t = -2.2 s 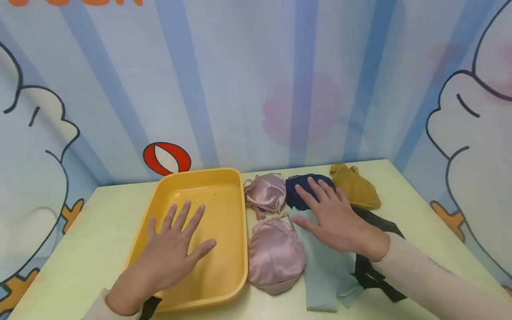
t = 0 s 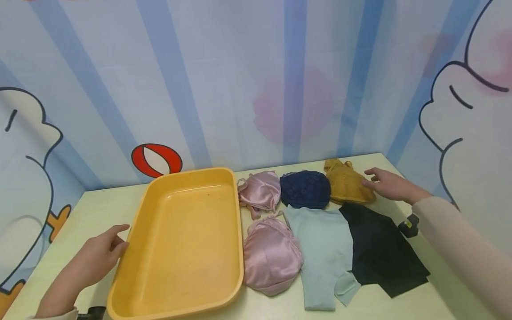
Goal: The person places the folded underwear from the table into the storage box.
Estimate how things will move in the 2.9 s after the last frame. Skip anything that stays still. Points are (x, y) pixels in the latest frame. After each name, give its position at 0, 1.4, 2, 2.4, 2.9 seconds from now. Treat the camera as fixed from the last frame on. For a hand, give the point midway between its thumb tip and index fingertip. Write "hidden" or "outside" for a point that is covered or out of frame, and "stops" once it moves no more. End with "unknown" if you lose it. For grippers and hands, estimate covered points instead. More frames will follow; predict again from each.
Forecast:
mustard yellow bra: (348, 183) (345, 179) (347, 158) (337, 153) (299, 156)
right hand: (353, 175) (347, 170) (351, 155) (346, 151) (320, 154)

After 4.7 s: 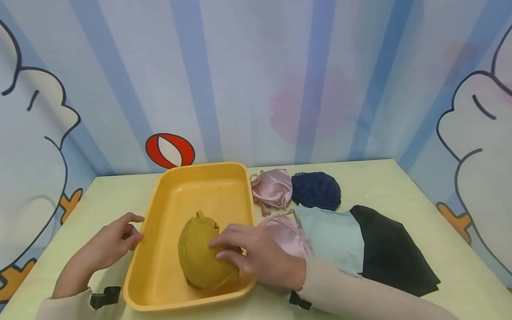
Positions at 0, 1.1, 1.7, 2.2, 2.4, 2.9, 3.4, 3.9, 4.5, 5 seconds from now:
mustard yellow bra: (206, 253) (197, 267) stops
navy lace bra: (316, 190) (316, 190) (316, 190) (316, 190) (316, 190) (316, 190) (316, 190) (316, 186) (316, 183) (317, 175)
right hand: (216, 245) (232, 246) (260, 211) (291, 189) (299, 187) (309, 183) (318, 177) (320, 181) (319, 179) (317, 172)

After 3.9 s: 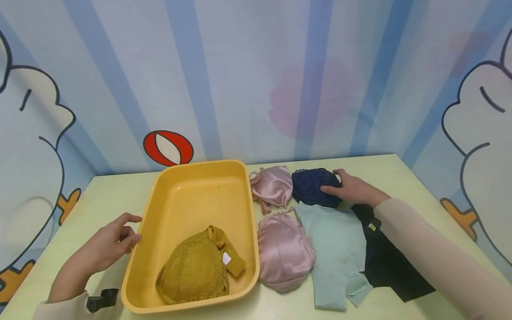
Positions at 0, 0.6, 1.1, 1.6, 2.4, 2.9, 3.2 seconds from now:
navy lace bra: (315, 188) (315, 185) (315, 178) (315, 168) (311, 153) (291, 150) hidden
right hand: (321, 178) (320, 176) (318, 169) (318, 164) (318, 152) (309, 153) (302, 156)

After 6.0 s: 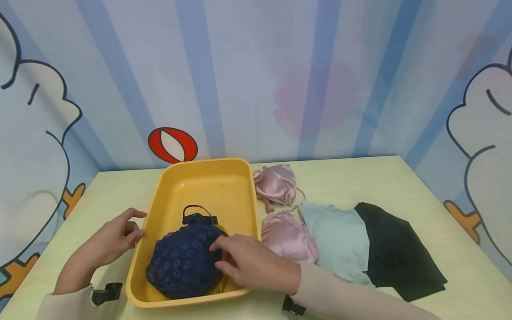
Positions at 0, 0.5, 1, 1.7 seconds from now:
right hand: (215, 250) (235, 231) (267, 188) (283, 173)

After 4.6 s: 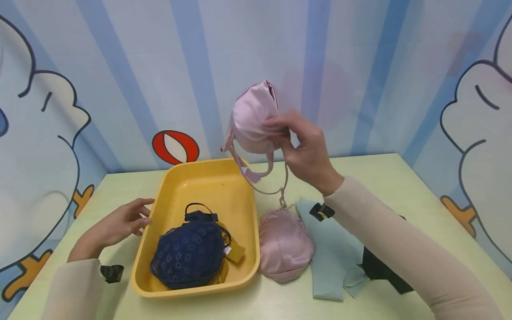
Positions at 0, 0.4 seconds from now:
pink satin bra: (256, 118) (230, 94)
right hand: (265, 133) (245, 116)

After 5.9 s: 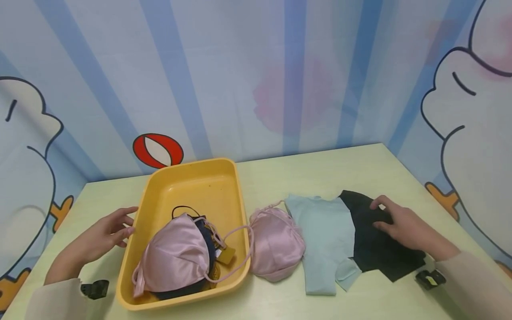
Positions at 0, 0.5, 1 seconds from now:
black folded underwear: (380, 236) (381, 203) (366, 179)
right hand: (363, 212) (380, 187) (371, 169)

